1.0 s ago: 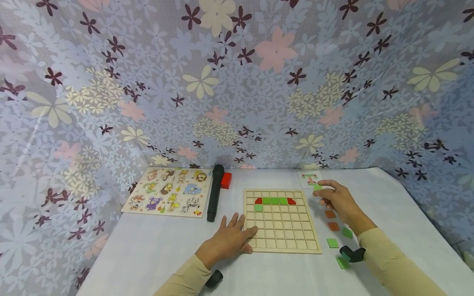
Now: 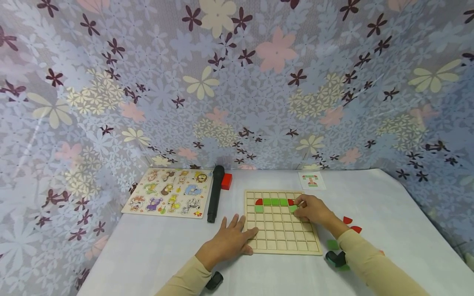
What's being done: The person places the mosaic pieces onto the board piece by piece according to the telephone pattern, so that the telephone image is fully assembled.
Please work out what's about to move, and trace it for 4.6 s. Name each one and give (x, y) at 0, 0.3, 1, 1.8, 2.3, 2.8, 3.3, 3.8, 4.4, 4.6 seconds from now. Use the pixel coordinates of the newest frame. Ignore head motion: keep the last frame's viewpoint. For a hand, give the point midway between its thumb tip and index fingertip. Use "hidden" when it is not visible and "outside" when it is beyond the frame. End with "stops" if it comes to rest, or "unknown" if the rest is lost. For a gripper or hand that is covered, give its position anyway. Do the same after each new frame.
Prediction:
orange square tile: (330, 214) (330, 214) (330, 214) (330, 214) (330, 216) (332, 212) (333, 192) (308, 187) (276, 207) (276, 209)
right hand: (299, 208) (298, 209) (348, 180) (335, 205) (332, 211) (332, 210) (332, 189) (313, 186) (282, 205) (282, 208)

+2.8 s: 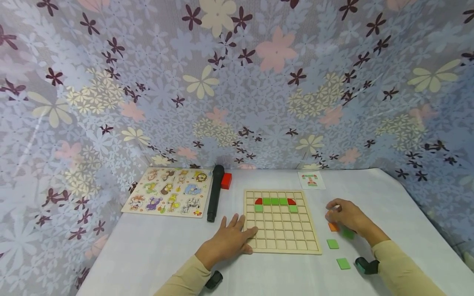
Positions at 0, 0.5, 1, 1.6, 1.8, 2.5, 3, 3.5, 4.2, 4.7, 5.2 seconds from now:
orange square tile: (332, 211) (332, 191) (308, 186) (276, 206) stops
orange square tile: (333, 227) (333, 227) (333, 227) (333, 227) (333, 227) (333, 227) (333, 227) (333, 227) (340, 211) (333, 193) (304, 194)
right hand: (332, 209) (331, 188) (312, 185) (282, 204) (282, 207) (324, 188) (337, 213) (336, 222) (339, 207) (331, 191) (308, 191)

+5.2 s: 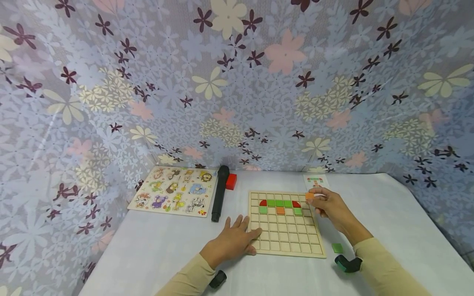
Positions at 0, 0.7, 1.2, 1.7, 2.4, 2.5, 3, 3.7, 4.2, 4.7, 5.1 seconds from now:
orange square tile: (310, 197) (283, 216) stops
orange square tile: (385, 260) (385, 260) (385, 260) (385, 260) (384, 259) (383, 259) (384, 259) (367, 217) (305, 206) (284, 222) (282, 226)
right hand: (314, 194) (287, 216) (300, 207) (376, 219) (382, 252) (382, 254) (381, 255) (364, 214) (310, 204) (290, 221) (289, 224)

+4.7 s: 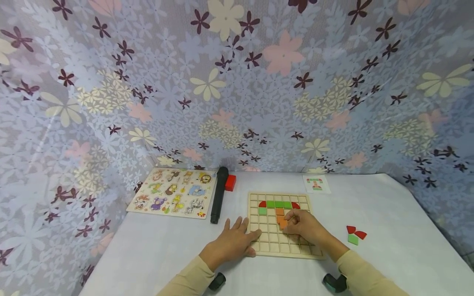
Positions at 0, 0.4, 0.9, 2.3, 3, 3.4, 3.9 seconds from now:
red quarter-circle tile: (350, 229) (350, 229) (350, 229) (351, 229) (349, 229) (351, 224) (341, 208)
right hand: (289, 223) (288, 225) (327, 202) (356, 225) (352, 228) (354, 219) (342, 202)

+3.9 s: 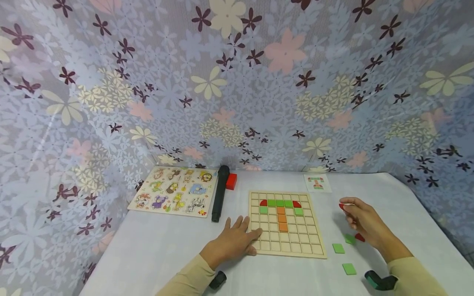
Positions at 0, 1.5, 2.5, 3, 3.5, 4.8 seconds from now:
red quarter-circle tile: (343, 207) (274, 225) stops
red quarter-circle tile: (359, 237) (359, 237) (359, 237) (359, 237) (359, 237) (364, 212)
right hand: (343, 201) (278, 226) (324, 211) (373, 220) (364, 226) (361, 210)

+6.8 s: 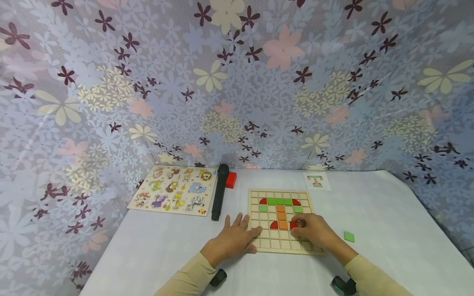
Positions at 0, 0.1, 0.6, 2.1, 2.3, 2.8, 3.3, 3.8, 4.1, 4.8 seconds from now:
green square tile: (349, 237) (349, 237) (349, 237) (349, 237) (349, 237) (350, 238) (352, 233) (351, 216) (338, 209) (291, 215)
right hand: (296, 225) (297, 225) (300, 219) (348, 232) (349, 233) (350, 234) (351, 229) (349, 212) (338, 207) (296, 214)

